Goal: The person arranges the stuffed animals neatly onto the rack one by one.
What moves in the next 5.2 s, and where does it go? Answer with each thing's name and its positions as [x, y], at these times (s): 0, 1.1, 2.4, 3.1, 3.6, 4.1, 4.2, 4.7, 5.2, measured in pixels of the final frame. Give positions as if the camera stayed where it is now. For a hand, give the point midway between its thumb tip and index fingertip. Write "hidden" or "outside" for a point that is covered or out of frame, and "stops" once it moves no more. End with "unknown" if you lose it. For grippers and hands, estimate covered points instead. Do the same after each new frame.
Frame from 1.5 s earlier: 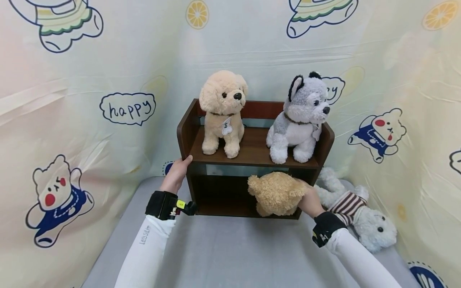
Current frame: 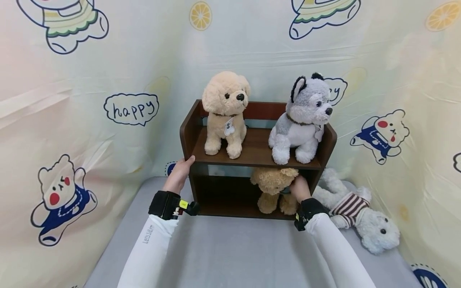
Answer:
right hand: [283, 181] [281, 171] [283, 175] [283, 175] [279, 178] [273, 194] [275, 199] [284, 211] [294, 217]

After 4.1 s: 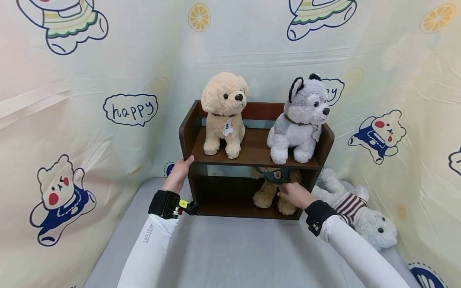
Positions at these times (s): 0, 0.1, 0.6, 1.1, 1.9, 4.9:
right hand: [272, 194] [273, 199] [282, 211] [293, 217] [319, 208] unknown

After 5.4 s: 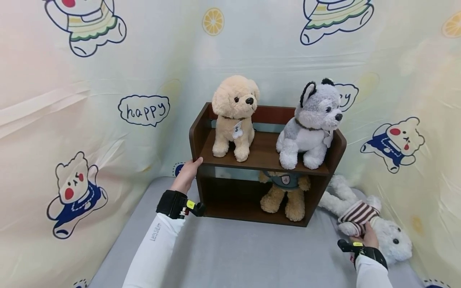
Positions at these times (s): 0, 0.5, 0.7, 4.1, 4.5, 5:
white teddy bear in striped shirt: [361, 217] [362, 217] [363, 219] [375, 214] [361, 214] [341, 214]
right hand: [362, 224] [345, 233] [350, 236] [392, 221] [377, 220] [360, 221]

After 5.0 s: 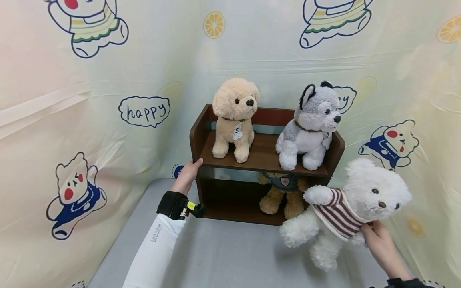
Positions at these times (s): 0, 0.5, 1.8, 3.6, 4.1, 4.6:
white teddy bear in striped shirt: [341, 213] [325, 210] [289, 197] [251, 189] [247, 190] hidden
right hand: [358, 222] [339, 221] [299, 205] [255, 191] [252, 192] unknown

